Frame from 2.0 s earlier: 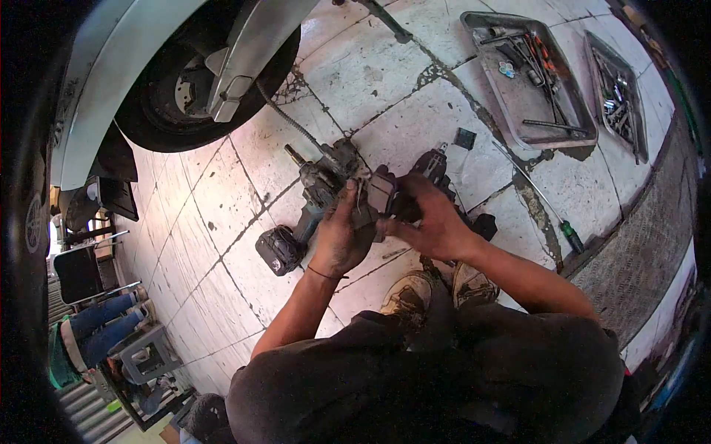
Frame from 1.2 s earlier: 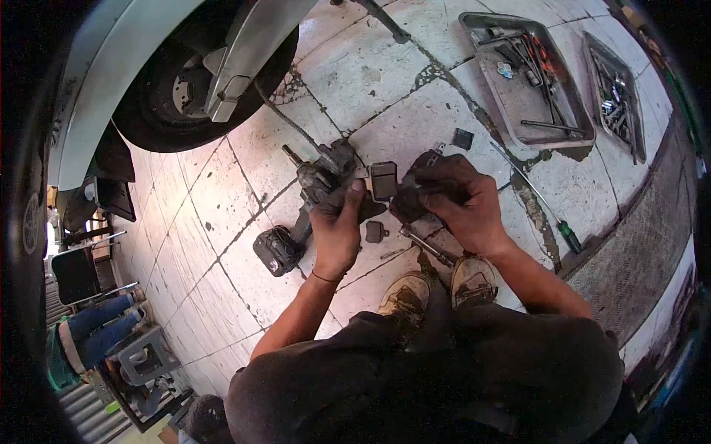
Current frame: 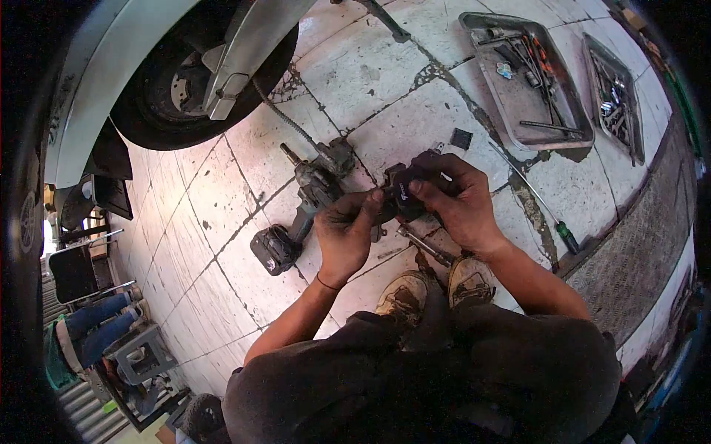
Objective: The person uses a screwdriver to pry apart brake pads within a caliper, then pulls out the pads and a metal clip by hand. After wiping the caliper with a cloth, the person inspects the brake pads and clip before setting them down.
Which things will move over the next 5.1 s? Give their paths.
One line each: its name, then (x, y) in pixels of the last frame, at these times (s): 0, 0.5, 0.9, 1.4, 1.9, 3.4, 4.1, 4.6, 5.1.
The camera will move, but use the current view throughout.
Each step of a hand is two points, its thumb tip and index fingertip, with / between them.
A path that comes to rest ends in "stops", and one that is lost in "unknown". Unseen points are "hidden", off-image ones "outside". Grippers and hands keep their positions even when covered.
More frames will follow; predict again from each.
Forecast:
grey brake caliper on hose: (339, 157) (339, 157) (333, 157) (342, 188) (333, 194) (315, 192) (316, 192) (321, 192) (328, 193)
pair of new brake pads: (404, 191) (405, 204) (430, 212) (433, 184) (369, 180) (328, 185) hidden hidden hidden
worn dark brake pad: (384, 210) (387, 219) (348, 240) stops
left hand: (374, 191)/(377, 196) (381, 203)/(386, 204) (331, 159)/(306, 136) (325, 166)/(325, 148) (294, 170)/(325, 159) (278, 179)/(311, 156) (282, 179)/(316, 160) (286, 173)/(314, 154) (300, 173)/(326, 159)
right hand: (417, 180)/(417, 167) (415, 194)/(414, 178) (432, 210)/(425, 192) (438, 179)/(428, 167) (361, 186)/(364, 169) (333, 198)/(342, 175) (339, 213)/(338, 176) (313, 202)/(343, 101) (298, 148)/(334, 45)

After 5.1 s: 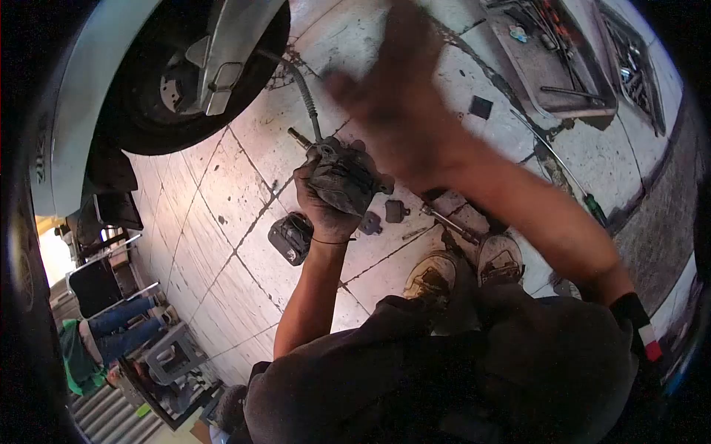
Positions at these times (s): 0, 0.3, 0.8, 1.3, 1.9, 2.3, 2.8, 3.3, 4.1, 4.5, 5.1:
grey brake caliper on hose: (342, 178) (341, 179) (350, 185) (354, 180) (364, 171) stops
small metal retaining pin: (413, 233) (413, 233) (413, 233) (412, 233) (393, 163) (386, 170) (388, 174) (386, 171) (385, 171) (383, 171) hidden
left hand: (309, 160)/(336, 141) (304, 168)/(332, 144) (325, 161)/(343, 151) (331, 153)/(344, 158) (318, 135)/(356, 132) (317, 140)/(348, 142) (325, 142)/(360, 147) (325, 142)/(355, 147) (325, 139)/(355, 142) (328, 140)/(360, 145) (327, 135)/(360, 137)
right hand: (297, 136)/(326, 12) (370, 103)/(377, 66) (423, 218)/(413, 203) (427, 235)/(412, 225) (418, 157)/(415, 149) (410, 162)/(407, 152) (409, 169)/(409, 161) (405, 164)/(417, 169) (397, 167)/(403, 167) (387, 169)/(401, 169) (387, 166)/(396, 143)

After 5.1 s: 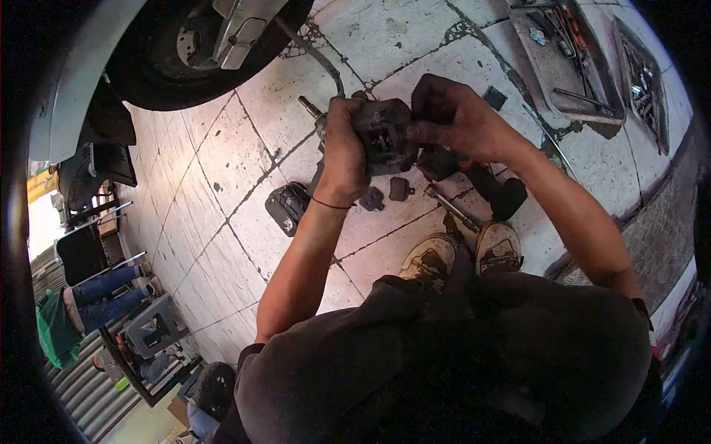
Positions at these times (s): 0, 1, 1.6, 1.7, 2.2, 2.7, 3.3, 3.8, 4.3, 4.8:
grey brake caliper on hose: (382, 137) (366, 150) (345, 157) (350, 154) (356, 153) stops
worn dark brake pad: (372, 199) (372, 199) (372, 199) (372, 199) (378, 202) (385, 205) stops
black and red impact wrench: (462, 165) (462, 165) (462, 165) (462, 165) (462, 165) (462, 165) (462, 165) (462, 165) (462, 165) (524, 134)
left hand: (350, 95)/(382, 103) (328, 108)/(374, 116) (316, 122)/(342, 122) (321, 119)/(348, 119) (325, 119)/(351, 116) (329, 119)/(355, 117) (335, 116)/(363, 116) stops
right hand: (409, 133)/(418, 112) (434, 185)/(427, 172) (423, 212)/(409, 199) (396, 222)/(382, 211) (370, 221)/(370, 214) (391, 201)/(387, 207) (439, 172)/(425, 167) (508, 153)/(510, 153) (490, 158)/(505, 144) (528, 159)/(529, 129)

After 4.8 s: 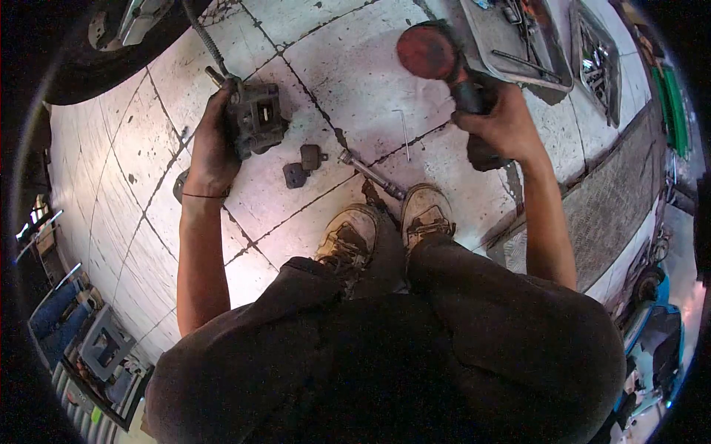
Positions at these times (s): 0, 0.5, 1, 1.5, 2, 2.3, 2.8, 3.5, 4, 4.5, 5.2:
grey brake caliper on hose: (257, 115) (236, 124) (243, 120) (245, 121) (227, 132) (226, 132) (230, 129) (239, 122) (238, 125) (233, 128) (243, 124)
black and red impact wrench: (453, 78) (440, 140) (483, 185) (477, 177) stops
chrome socket wrench: (373, 174) (373, 174) (373, 174) (373, 174) (373, 174) (362, 168) (376, 133) (372, 168) stops
clear plastic bag with black label: (411, 54) (411, 54) (411, 54) (411, 54) (411, 54) (411, 54) (411, 54) (425, 47) stops
left hand: (226, 84)/(258, 79) (210, 96)/(234, 90) (212, 94)/(243, 87) (226, 98)/(243, 94) (207, 101)/(230, 101) (208, 100)/(232, 101) (209, 101)/(229, 96) (220, 96)/(243, 95) (217, 97)/(241, 97) (212, 103)/(235, 99) (205, 101)/(233, 87)
right hand: (458, 115)/(460, 84) (476, 176)/(469, 128) (503, 218)/(502, 178) (452, 94)/(456, 70) (391, 133)/(382, 118) (379, 165)/(384, 140) (385, 152)/(389, 141) (442, 103)/(446, 87) (446, 93)/(446, 83) (453, 98)/(451, 89) (455, 103)/(456, 95)

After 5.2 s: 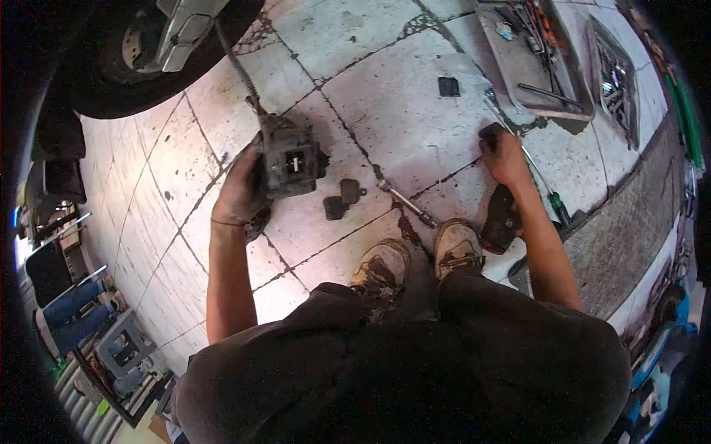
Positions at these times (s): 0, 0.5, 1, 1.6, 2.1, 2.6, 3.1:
grey brake caliper on hose: (289, 161) (274, 169) (256, 177) (265, 172) (263, 172) (266, 170) (232, 184)
left hand: (253, 137)/(278, 124) (229, 145)/(272, 126) (217, 159)/(258, 129) (234, 151)/(264, 137) (230, 147)/(269, 141) (234, 146)/(272, 140) (210, 161)/(243, 157)
right hand: (485, 140)/(486, 131) (484, 140)/(486, 134) (482, 140)/(485, 134) (470, 148)/(471, 140) (471, 149)/(471, 139) (433, 215)/(432, 197) (517, 188)/(522, 175)

